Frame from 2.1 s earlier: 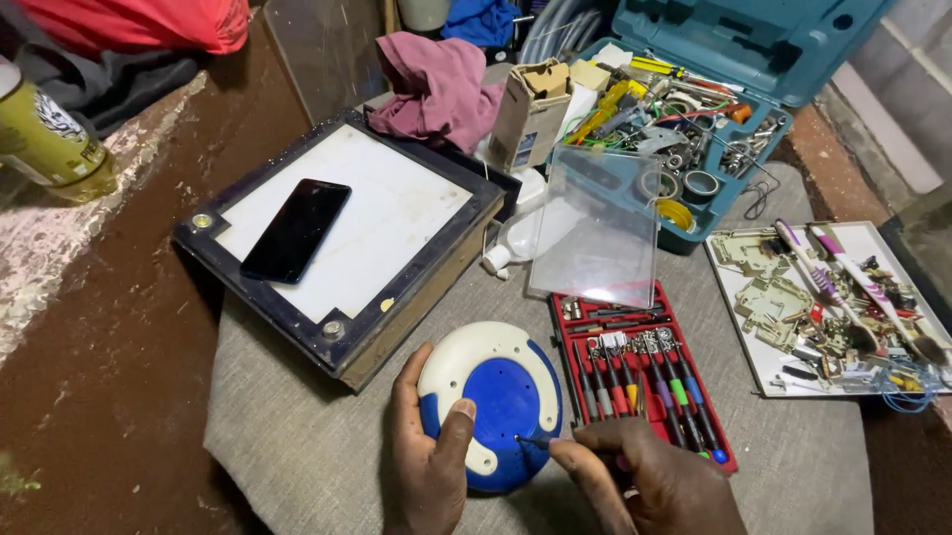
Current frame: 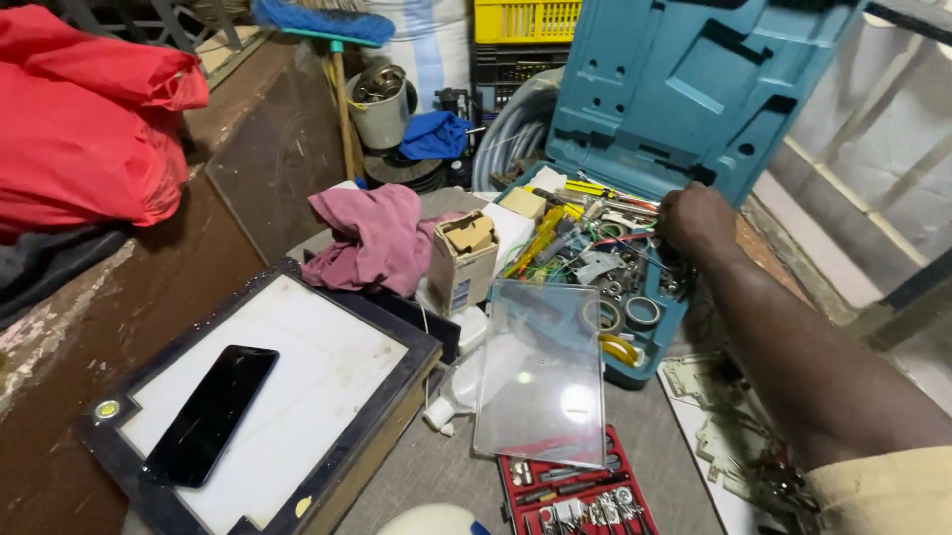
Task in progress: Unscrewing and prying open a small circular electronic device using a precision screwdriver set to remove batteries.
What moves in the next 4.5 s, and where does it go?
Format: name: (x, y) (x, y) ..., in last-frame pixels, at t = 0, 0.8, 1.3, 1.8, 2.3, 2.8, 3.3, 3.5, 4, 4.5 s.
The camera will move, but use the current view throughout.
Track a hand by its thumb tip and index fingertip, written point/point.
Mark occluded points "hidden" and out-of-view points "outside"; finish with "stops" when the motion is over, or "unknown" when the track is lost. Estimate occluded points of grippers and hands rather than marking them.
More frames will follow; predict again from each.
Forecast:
right hand: (659, 215)/(662, 216) (793, 510)/(768, 467) outside outside outside outside outside outside outside outside

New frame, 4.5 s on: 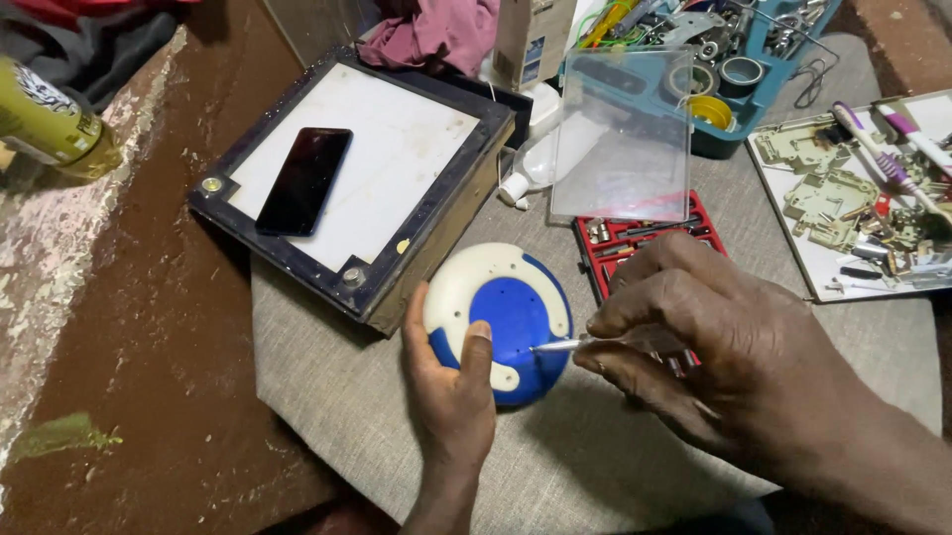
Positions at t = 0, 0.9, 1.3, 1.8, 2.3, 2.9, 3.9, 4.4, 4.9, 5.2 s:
round blue and white electronic device: (497, 322) (507, 333) (507, 329) (513, 326) (510, 326) (513, 326) (517, 324) stops
long clear-handled screwdriver: (602, 343) (531, 322) (517, 290) (542, 285) (526, 308) (543, 295) (552, 278) (565, 275) (642, 283) (693, 294)
left hand: (478, 324)/(417, 286) (466, 342)/(459, 295) (470, 344)/(470, 302) (472, 343)/(472, 306) (470, 345)/(474, 306) (473, 345)/(475, 307) (467, 344)/(450, 299) (484, 347)/(454, 297) (536, 364)/(509, 302) (529, 362)/(505, 307)
right hand: (591, 361)/(601, 316) (545, 331)/(514, 277) (525, 281)/(491, 240) (536, 284)/(526, 228) (537, 315)/(504, 261) (556, 305)/(528, 263) (587, 268)/(546, 215) (569, 267)/(545, 202) (657, 268)/(697, 217) (738, 266)/(789, 235)

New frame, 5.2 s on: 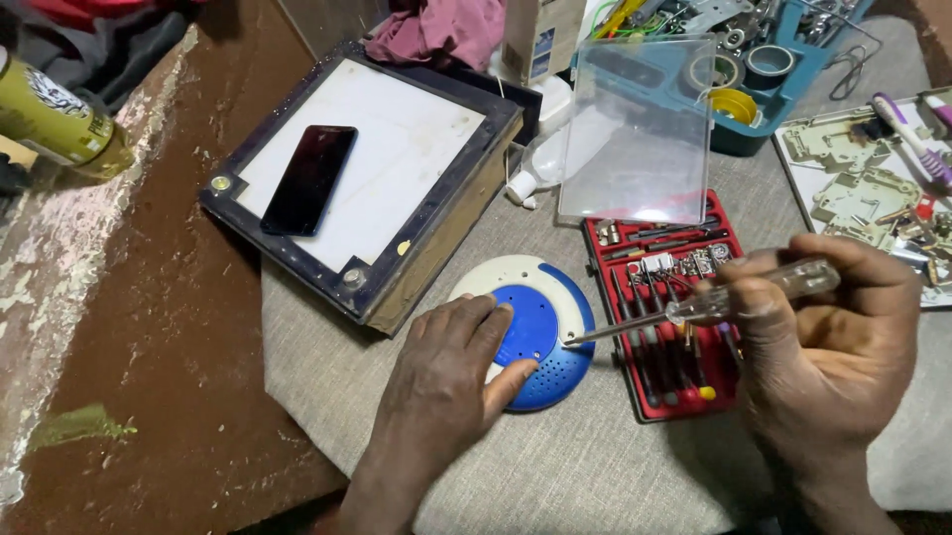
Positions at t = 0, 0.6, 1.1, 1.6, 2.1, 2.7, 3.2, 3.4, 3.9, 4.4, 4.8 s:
round blue battery cover: (524, 324) (525, 314) (493, 297) (453, 294) (467, 303) (615, 355) (783, 225) (775, 222) (767, 241) stops
long clear-handled screwdriver: (699, 308) (672, 343) (720, 353) (744, 364) (772, 424) (729, 373) (881, 223) (851, 225) (809, 266) (758, 317) (671, 384)
left hand: (528, 369)/(506, 311) (524, 370)/(507, 306) (459, 331)/(462, 293) (419, 330)/(426, 295) (435, 334)/(438, 299) (583, 391)/(598, 353) (488, 351)/(469, 309) (508, 367)/(446, 307) (530, 372)/(450, 293) (530, 380)/(468, 299) (504, 373)/(463, 299)
right hand: (748, 279)/(806, 248) (731, 338)/(766, 319) (798, 328)/(826, 311) (816, 324)/(837, 306) (887, 327)/(866, 310) (660, 358)/(638, 323) (817, 232)/(827, 215) (800, 228)/(812, 232) (857, 238)/(879, 219) (841, 305)/(811, 282) (633, 396)/(641, 370)

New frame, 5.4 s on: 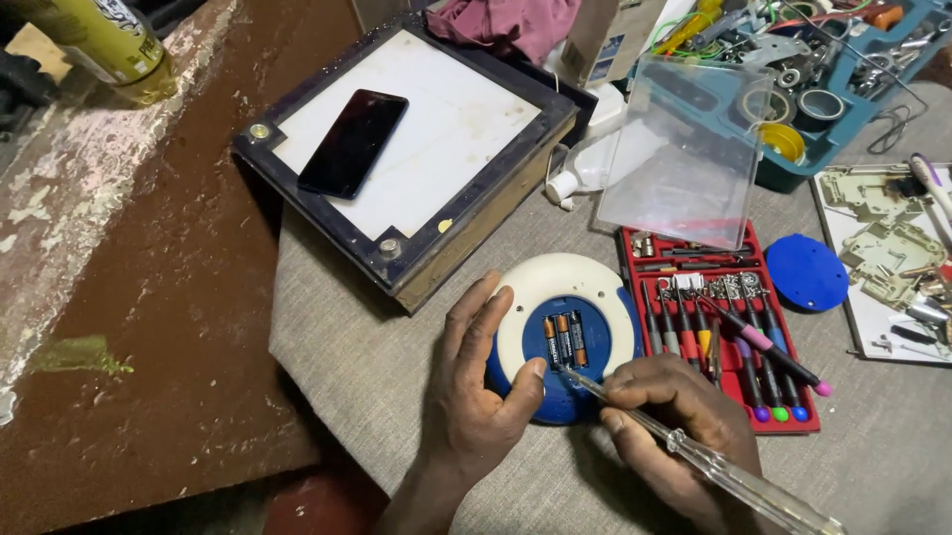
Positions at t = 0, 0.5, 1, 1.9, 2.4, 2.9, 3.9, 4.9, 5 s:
round blue and white electronic device: (562, 337) (534, 333) (550, 370) (543, 373) (546, 370) (545, 387) (517, 383) (537, 346) (535, 347)
long clear-handled screwdriver: (696, 453) (771, 413) (729, 419) (688, 430) (681, 421) (691, 426) (660, 434) (660, 423) (658, 421)
black and copper battery: (577, 339) (546, 348) hidden hidden hidden hidden hidden hidden hidden
black and copper battery: (565, 340) (534, 348) hidden hidden hidden hidden hidden hidden hidden
left hand: (534, 367)/(505, 290) (506, 363)/(475, 301) (553, 433)/(557, 421) (543, 456)/(515, 390) (490, 372)/(472, 330) (479, 350)/(499, 305) (536, 238)/(532, 280) (485, 283)/(515, 279) (484, 284)/(515, 279)
right hand: (607, 415)/(610, 400) (710, 372)/(692, 340) (689, 368)/(680, 343) (651, 387)/(644, 361) (646, 374)/(643, 354) (638, 379)/(656, 344) (582, 412)/(589, 327) (585, 408)/(609, 327) (585, 408)/(607, 326)

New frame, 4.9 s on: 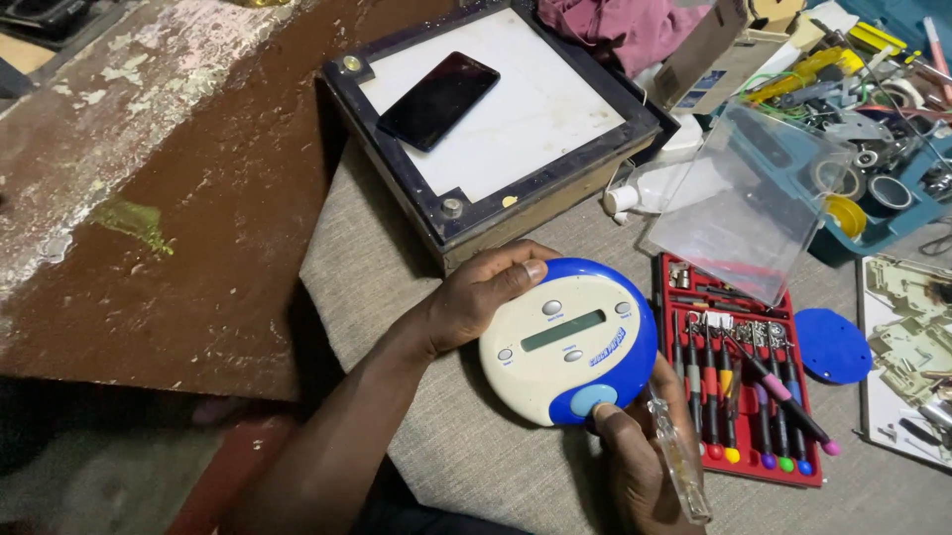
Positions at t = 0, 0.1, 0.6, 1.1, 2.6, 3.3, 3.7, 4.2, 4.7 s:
round blue and white electronic device: (568, 342) (567, 342) (568, 341) (571, 347) (569, 348) (544, 353) stops
long clear-handled screwdriver: (669, 446) (668, 444) (670, 442) (676, 438) (681, 450) (580, 471) (700, 475) (627, 491) (612, 488)
left hand: (540, 267)/(563, 273) (539, 268)/(563, 273) (541, 272)/(565, 272) (553, 309)/(567, 281) (547, 316)/(574, 281) (522, 303)/(545, 267) (527, 314)/(548, 267) (532, 325)/(548, 268) (532, 325)/(547, 269)
right hand: (603, 411)/(637, 344) (603, 411)/(636, 343) (601, 408)/(631, 341) (616, 409)/(643, 341) (612, 409)/(640, 344) (536, 455)/(551, 403) (629, 426)/(644, 408) (567, 434)/(569, 420) (549, 425)/(560, 420)

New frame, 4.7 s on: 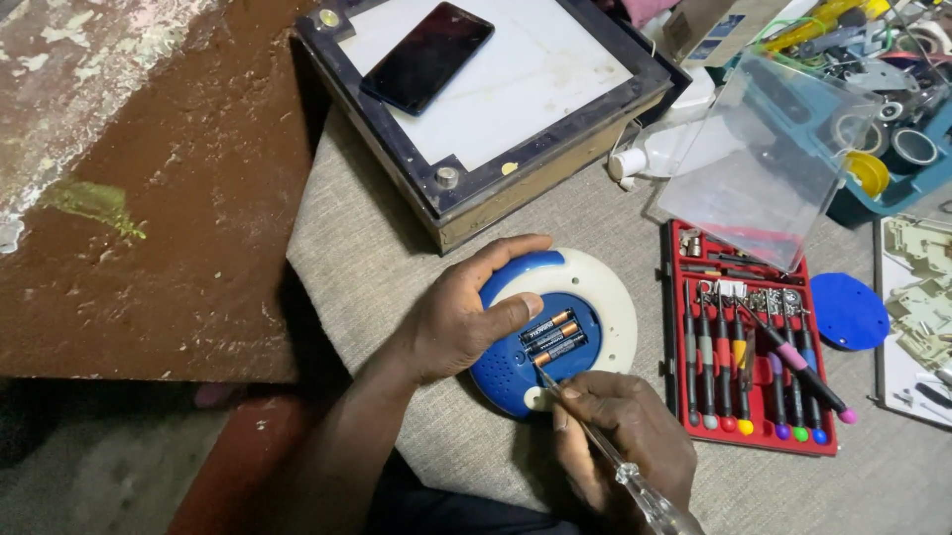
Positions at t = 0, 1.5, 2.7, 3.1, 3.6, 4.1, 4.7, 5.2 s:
long clear-handled screwdriver: (625, 471) (727, 462) (714, 400) (731, 385) (739, 412) (681, 420) (680, 414) (625, 427)
black and copper battery: (553, 337) (553, 337) (553, 337) (559, 330) (550, 310) (540, 289) (548, 289) (552, 292)
left hand: (535, 303)/(549, 242) (530, 337)/(566, 309) (550, 295)/(557, 268) (552, 299)/(574, 274) (572, 335)/(578, 315) (518, 272)/(545, 254) (526, 277)/(551, 270) (531, 282)/(555, 274)
right hand: (556, 408)/(567, 403) (660, 389)/(670, 379) (613, 345)/(613, 333) (630, 349)/(624, 335) (648, 348)/(651, 339) (588, 356)/(592, 343) (579, 357)/(579, 350) (549, 379)/(549, 366)

